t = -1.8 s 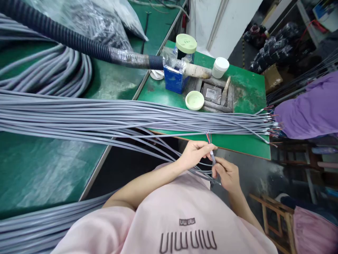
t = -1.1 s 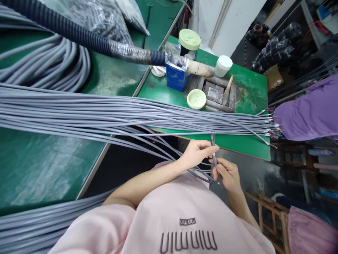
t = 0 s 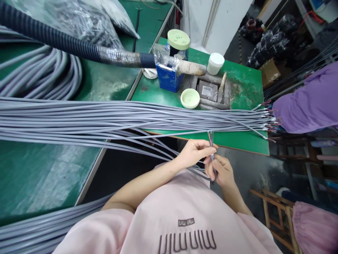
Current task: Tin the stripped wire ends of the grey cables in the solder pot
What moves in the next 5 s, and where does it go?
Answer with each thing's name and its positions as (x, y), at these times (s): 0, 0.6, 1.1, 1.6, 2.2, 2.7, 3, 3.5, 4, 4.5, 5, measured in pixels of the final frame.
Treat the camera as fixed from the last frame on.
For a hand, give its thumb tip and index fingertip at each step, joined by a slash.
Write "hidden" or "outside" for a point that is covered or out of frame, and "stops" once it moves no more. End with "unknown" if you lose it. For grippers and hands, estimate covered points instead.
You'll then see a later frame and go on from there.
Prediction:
grey cable with stripped wire ends: (213, 159) (210, 155) (208, 153) (209, 153) (208, 152) (209, 152) (213, 155) (214, 155) (215, 155) (215, 155) (215, 159)
left hand: (216, 149)/(215, 151) (210, 137)/(204, 134) (208, 133)/(202, 134) (208, 133)/(202, 133) (208, 132)/(203, 133) (206, 134)/(201, 135) (213, 140)/(208, 140) (212, 136)/(207, 137) (215, 135)/(208, 136) (213, 137)/(206, 134) (213, 143)/(204, 134)
right hand: (213, 160)/(204, 163) (208, 156)/(202, 159) (207, 155)/(201, 158) (208, 155)/(202, 158) (207, 155)/(202, 158) (209, 155)/(203, 158) (216, 155)/(208, 160) (216, 155)/(210, 161) (217, 154)/(211, 163) (220, 154)/(210, 162) (215, 141)/(213, 143)

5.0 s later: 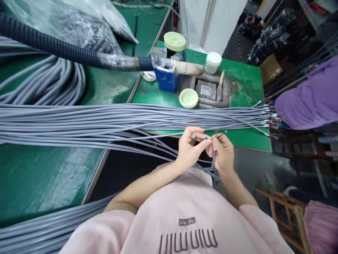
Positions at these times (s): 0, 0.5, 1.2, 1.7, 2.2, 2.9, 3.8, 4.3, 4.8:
grey cable with stripped wire ends: (214, 157) (214, 152) (206, 149) (207, 142) (217, 115) (214, 108) (234, 97) (230, 98) (228, 113)
left hand: (211, 140)/(202, 132) (209, 134)/(205, 126) (205, 131)/(203, 133) (205, 133)/(205, 131) (186, 122)/(186, 119) (186, 124)/(189, 121) stops
right hand: (213, 138)/(212, 141) (211, 135)/(212, 137) (209, 131)/(211, 132) (206, 123)/(209, 125) (196, 96)/(202, 97) (192, 97)/(192, 96) (212, 86)/(215, 83) (212, 88)/(212, 86) (216, 97)/(221, 101)

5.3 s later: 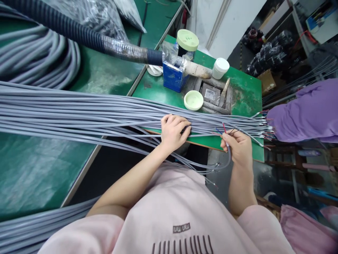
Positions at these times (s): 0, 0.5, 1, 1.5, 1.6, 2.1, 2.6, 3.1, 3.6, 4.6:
grey cable with stripped wire ends: (230, 154) (229, 158) (230, 159) (233, 161) (238, 166) (241, 178) (236, 184) (225, 177) hidden hidden
grey cable with stripped wire ends: hidden hidden hidden hidden hidden hidden hidden (212, 137) (249, 162) (231, 165)
left hand: (190, 127)/(191, 125) (190, 127)/(191, 125) (190, 127)/(191, 125) (190, 127)/(191, 126) (190, 127)/(190, 126) (189, 129)/(190, 126) (198, 138)/(201, 135) (209, 139)/(206, 138) (209, 161)/(210, 160) (234, 149)/(228, 146)
right hand: (222, 134)/(223, 136) (219, 136)/(221, 138) (222, 136)/(222, 140) (227, 141)/(227, 144) (232, 146)/(232, 149) (232, 154)/(227, 158) (240, 171)/(242, 175) (241, 142)/(233, 137) (263, 147)/(250, 144) (232, 160)/(225, 166)

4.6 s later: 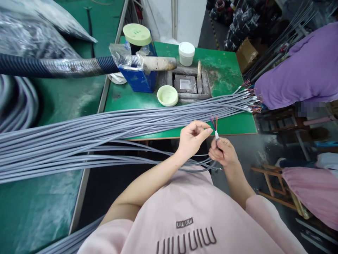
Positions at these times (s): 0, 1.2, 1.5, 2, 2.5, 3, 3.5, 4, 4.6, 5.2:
grey cable with stripped wire ends: (217, 146) (212, 143) (211, 152) (206, 146) (203, 120) (202, 118) (209, 105) (210, 104) (211, 102) (206, 111)
left hand: (214, 130)/(210, 129) (208, 129)/(203, 131) (207, 132)/(203, 136) (197, 126)/(196, 128) (178, 122)/(180, 121) stops
right hand: (218, 141)/(213, 148) (211, 138)/(205, 138) (209, 132)/(205, 129) (200, 126)/(197, 126) (176, 90)/(181, 95) (169, 93)/(172, 94) (186, 77)/(187, 79) (192, 79)/(193, 80) (191, 77)/(193, 80) (186, 82)/(193, 88)

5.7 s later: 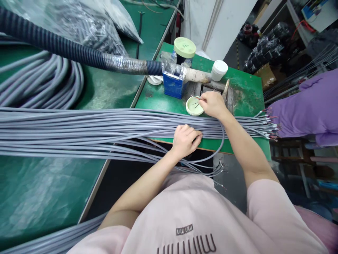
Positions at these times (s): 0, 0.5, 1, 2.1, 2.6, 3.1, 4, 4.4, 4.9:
grey cable with stripped wire ends: (223, 134) (228, 127) (230, 123) (223, 155) (220, 166) (220, 167) (216, 172) (214, 170) (214, 168)
left hand: (201, 136)/(201, 135) (201, 136)/(201, 136) (201, 136)/(201, 135) (206, 143)/(207, 140) (214, 148)/(216, 147) unknown
right hand: (200, 101)/(201, 104) (211, 94)/(210, 98) (220, 96)/(219, 97) (220, 136)/(218, 139) (219, 152)/(214, 149) (222, 157)/(219, 146) (221, 151)/(219, 152) (228, 144)/(224, 146) (223, 151)/(218, 150)

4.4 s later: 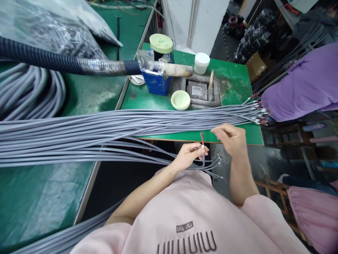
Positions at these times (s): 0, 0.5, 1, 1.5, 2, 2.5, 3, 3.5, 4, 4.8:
grey cable with stripped wire ends: (204, 159) (202, 155) (200, 149) (280, 82) (212, 79) (198, 81) (204, 72) (218, 66) (214, 70) (217, 158)
left hand: (206, 150)/(208, 151) (199, 143)/(204, 144) (195, 135)/(200, 138) (212, 172)/(219, 165) (199, 143)/(203, 137) (199, 144)/(204, 136) (199, 144)/(204, 137) (199, 143)/(204, 137) (198, 143)/(204, 137) (209, 139)/(212, 139)
right hand: (212, 130)/(209, 133) (208, 138)/(203, 138) (204, 151)/(194, 148) (279, 82)/(272, 71) (194, 80)/(190, 81) (180, 82)/(181, 86) (187, 75)/(187, 79) (204, 68)/(205, 72) (203, 71)/(203, 75) (217, 155)/(213, 152)

